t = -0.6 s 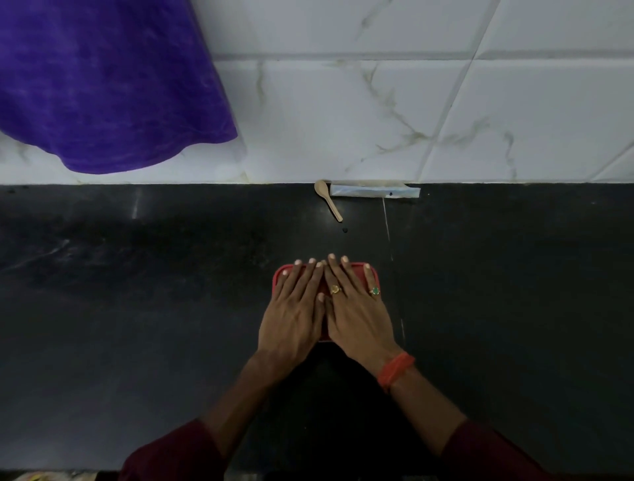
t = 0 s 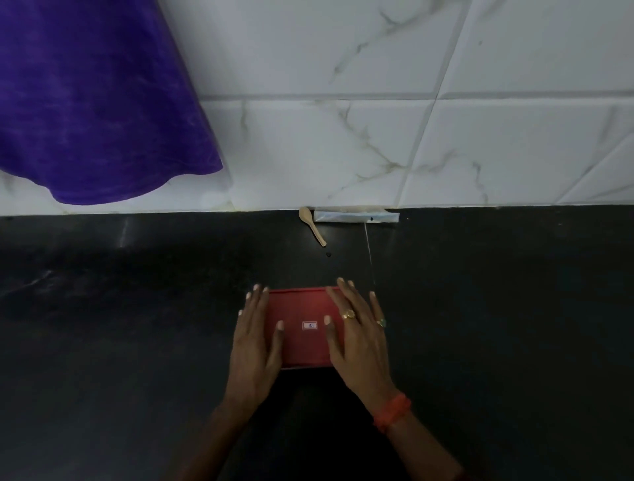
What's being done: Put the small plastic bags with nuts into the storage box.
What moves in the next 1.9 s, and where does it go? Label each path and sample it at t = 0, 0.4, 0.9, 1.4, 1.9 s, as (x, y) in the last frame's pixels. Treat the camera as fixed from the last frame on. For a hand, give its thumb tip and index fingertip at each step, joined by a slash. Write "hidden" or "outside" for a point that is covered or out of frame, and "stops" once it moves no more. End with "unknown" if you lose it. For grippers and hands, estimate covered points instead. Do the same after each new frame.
plastic storage box with red lid: (309, 327) (309, 329) (280, 285) (265, 220) (262, 214)
left hand: (280, 321)/(266, 289) (260, 352)/(260, 334) (230, 306)/(232, 291) (220, 228)/(219, 221) (221, 220)/(220, 216)
right hand: (330, 315)/(333, 286) (354, 340)/(360, 318) (328, 292)/(327, 271) (302, 222)/(305, 205) (294, 215)/(300, 202)

